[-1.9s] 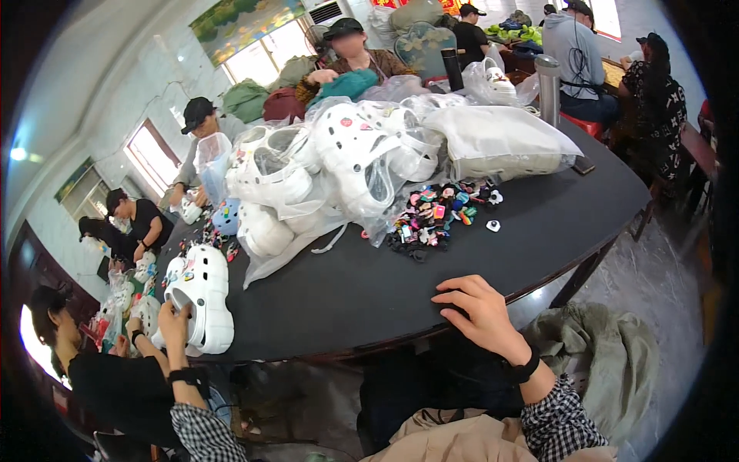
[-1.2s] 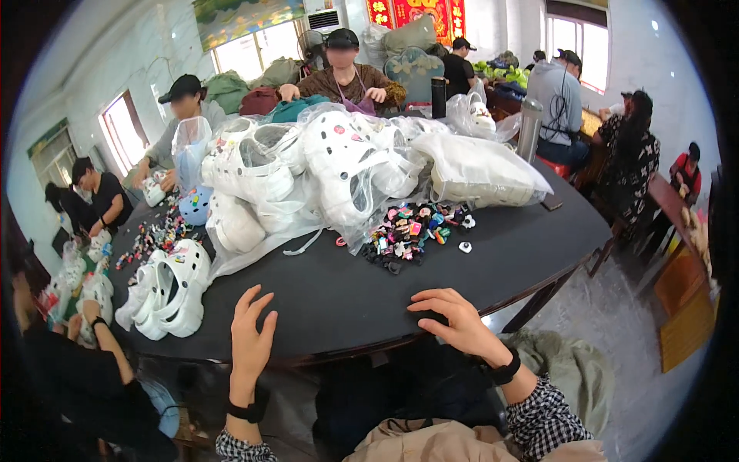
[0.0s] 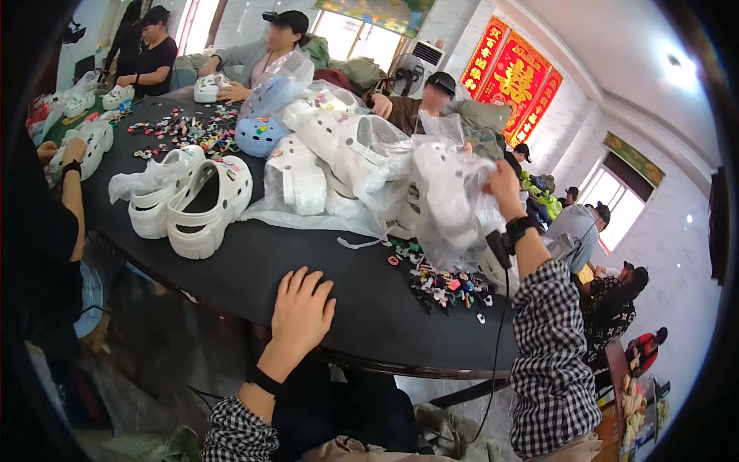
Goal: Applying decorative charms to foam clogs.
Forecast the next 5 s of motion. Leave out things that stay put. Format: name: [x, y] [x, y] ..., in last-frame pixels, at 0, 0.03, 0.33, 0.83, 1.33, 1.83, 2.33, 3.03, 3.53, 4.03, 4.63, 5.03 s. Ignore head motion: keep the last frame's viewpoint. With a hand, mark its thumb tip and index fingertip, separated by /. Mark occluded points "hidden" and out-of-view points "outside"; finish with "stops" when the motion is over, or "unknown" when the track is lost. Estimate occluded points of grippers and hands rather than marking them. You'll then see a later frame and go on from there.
pair of white clogs with strawberry and blue charms: [446, 191] [445, 190] [457, 180] [349, 280] [357, 291] [353, 271] [341, 274] [350, 294] [356, 343] [369, 293] [356, 290] [363, 291]
translucent plastic shoe bag: [453, 202] [452, 201] [458, 191] [348, 297] [349, 307] [339, 300] [334, 295] [339, 297] [344, 287] [470, 205] [492, 224] [479, 247]
left hand: [331, 302]/[329, 285] [330, 302]/[328, 285] [323, 299]/[324, 282] [253, 287]/[250, 263] [378, 366]/[384, 327] [327, 313]/[331, 264] [360, 299]/[368, 258] [348, 384]/[340, 368] [330, 398]/[305, 392] [301, 346]/[273, 346] [332, 362]/[325, 361] [337, 349]/[330, 347]
right hand: [487, 174]/[486, 168] [490, 169]/[489, 164] [498, 134]/[493, 135] [366, 220]/[368, 209] [341, 258]/[339, 236] [403, 229]/[399, 216] [371, 233]/[366, 231] [352, 197]/[356, 207] [400, 207]/[386, 196] [545, 158]/[539, 140] [523, 257]/[524, 232] [482, 307]/[474, 283]

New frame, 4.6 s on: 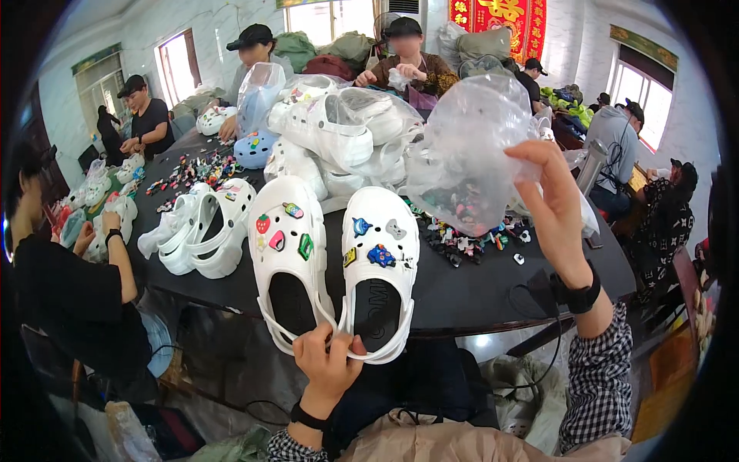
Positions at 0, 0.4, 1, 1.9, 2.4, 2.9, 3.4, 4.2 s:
pair of white clogs with strawberry and blue charms: [335, 268] [331, 269] [332, 271] [332, 271] [332, 271] [321, 274] [324, 276] [336, 271]
translucent plastic shoe bag: [473, 156] [470, 186] [427, 189] [320, 319] [270, 219] [279, 256] [299, 251] [298, 244]
left hand: [356, 338]/[346, 339] [356, 325]/[345, 325] [361, 322]/[334, 278] [321, 344]/[290, 299] [304, 315]/[305, 299] [298, 314]/[274, 285] [296, 286]/[291, 262] [333, 284]/[321, 265]
right hand: [526, 184]/[515, 153] [495, 254]/[473, 229] [446, 246]/[427, 226] [374, 351]/[350, 340] [317, 251]/[297, 220] [317, 287]/[322, 281] [335, 270]/[329, 272] [331, 263]/[330, 253]

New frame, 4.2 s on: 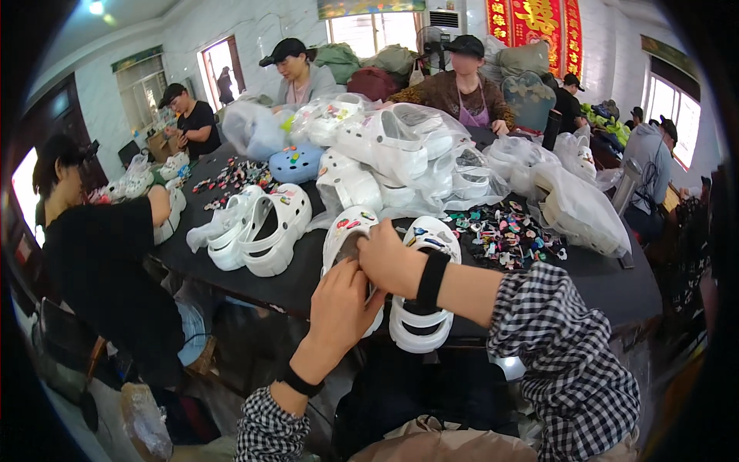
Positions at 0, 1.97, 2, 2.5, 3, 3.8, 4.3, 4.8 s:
pair of white clogs with strawberry and blue charms: [390, 275] [422, 312] [423, 315] [427, 316] [425, 314] [428, 305] stops
left hand: [382, 288]/[372, 270] [402, 357]/[377, 325] [403, 356]/[378, 326] [397, 358]/[388, 338] [413, 359]/[400, 336] [416, 359]/[404, 333] [424, 358]/[408, 333] [432, 357]/[408, 336]
right hand: [379, 270]/[377, 260] [455, 387]/[455, 343] [452, 390]/[455, 346] [639, 350]/[634, 330] unknown

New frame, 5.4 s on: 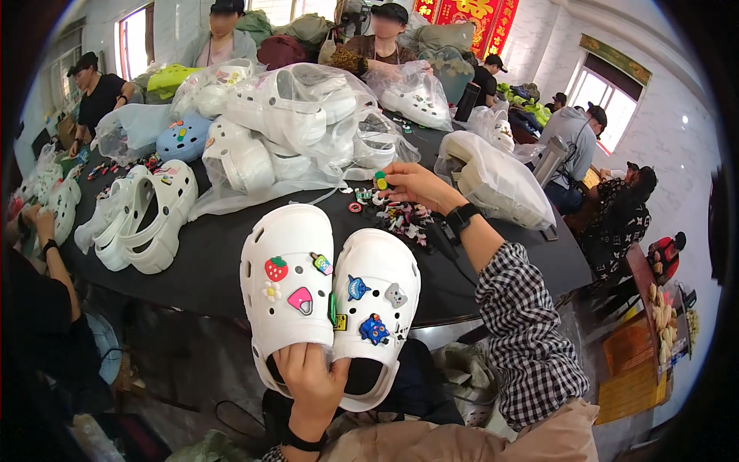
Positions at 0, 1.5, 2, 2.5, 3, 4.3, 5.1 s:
green and yellow charm: [381, 180] [405, 191] [415, 173] hidden hidden hidden hidden
left hand: [346, 347]/[318, 325] [356, 341]/[319, 315] [349, 343]/[316, 318] [336, 347]/[310, 322] [345, 349]/[309, 323] [327, 348]/[300, 323] [327, 348]/[299, 324]
right hand: [384, 177]/[377, 179] [407, 193]/[403, 193] [414, 178]/[412, 172] [399, 183]/[394, 182] [382, 184]/[384, 180] [391, 222]/[391, 206] [407, 202]/[405, 191]

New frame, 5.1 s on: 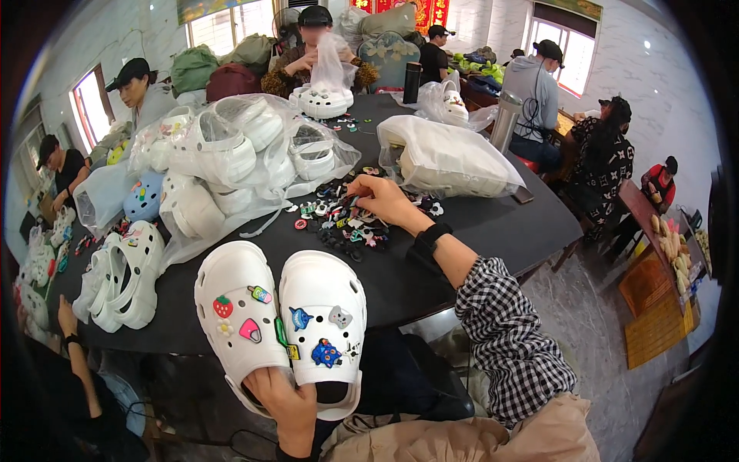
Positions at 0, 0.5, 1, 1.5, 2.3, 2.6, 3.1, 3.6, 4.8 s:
pale pink charm: hidden hidden hidden hidden [347, 201] [351, 198] [367, 196] hidden hidden
right hand: [356, 204]/[352, 194] [360, 212]/[355, 208] [353, 227]/[346, 222] [359, 189]/[359, 190] [353, 208]/[345, 194] [359, 204]/[349, 190] [374, 198]/[373, 192] [340, 198]/[327, 189] [350, 195]/[339, 188]

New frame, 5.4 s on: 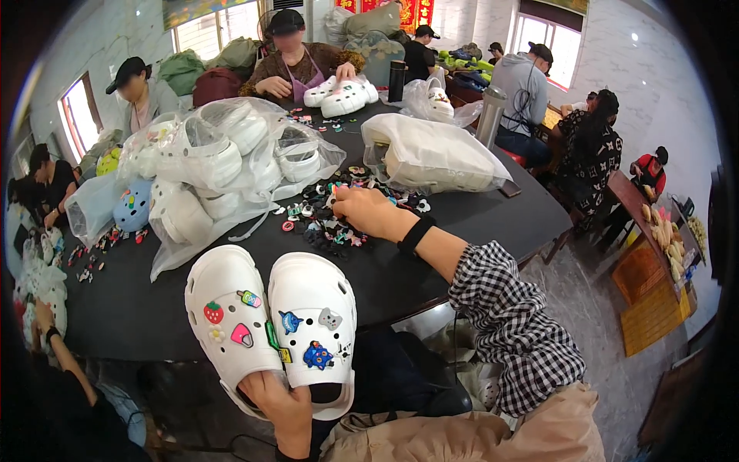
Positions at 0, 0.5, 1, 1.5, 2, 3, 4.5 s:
pair of white clogs with strawberry and blue charms: [273, 328] [277, 328] [275, 327] [272, 324] [276, 322] [277, 322] [259, 309]
green and coral charm: [338, 192] [348, 205] [353, 201] [335, 206] [286, 300] [322, 172] hidden
left hand: [293, 367]/[260, 347] [301, 367]/[267, 349] [295, 370]/[267, 352] [297, 357]/[261, 338] [307, 357]/[269, 334] [309, 360]/[272, 343] [243, 360]/[229, 338]
right hand: [346, 215]/[342, 215] [351, 204]/[349, 202] [356, 198]/[350, 195] [340, 205]/[335, 202] [296, 304]/[285, 293] [323, 166]/[324, 165] [366, 173]/[364, 174]

